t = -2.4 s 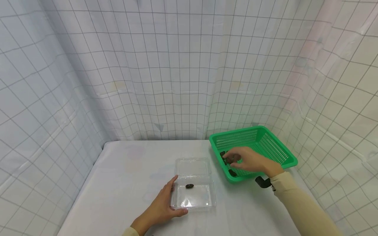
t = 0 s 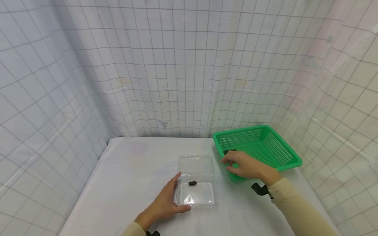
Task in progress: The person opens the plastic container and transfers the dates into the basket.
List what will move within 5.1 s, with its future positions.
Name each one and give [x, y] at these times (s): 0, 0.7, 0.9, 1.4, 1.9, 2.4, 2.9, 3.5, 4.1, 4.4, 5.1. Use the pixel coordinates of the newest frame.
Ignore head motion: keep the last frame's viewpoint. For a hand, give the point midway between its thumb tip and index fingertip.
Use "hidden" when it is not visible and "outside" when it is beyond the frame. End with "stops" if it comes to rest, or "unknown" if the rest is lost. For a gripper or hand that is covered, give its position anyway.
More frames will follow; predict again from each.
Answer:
dark brown date: [193, 184] [193, 184] [193, 184] [193, 183] [194, 188] [193, 194] [193, 193] [194, 192] [195, 189] [198, 185] [207, 173]
right hand: [217, 166] [199, 179] [194, 182] [188, 187] [187, 189] [185, 193] [188, 194] [188, 193] [190, 190] [193, 186] [201, 174]

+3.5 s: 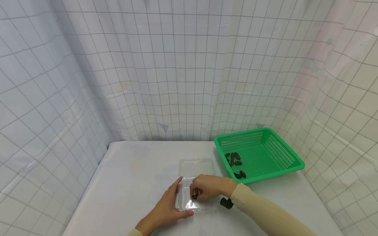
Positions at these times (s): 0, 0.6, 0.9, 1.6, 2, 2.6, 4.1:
dark brown date: [195, 196] [196, 194] [199, 189] [209, 176] [217, 167] [229, 159] hidden
right hand: [189, 197] [191, 194] [194, 190] [202, 178] [210, 168] [223, 160] [230, 160]

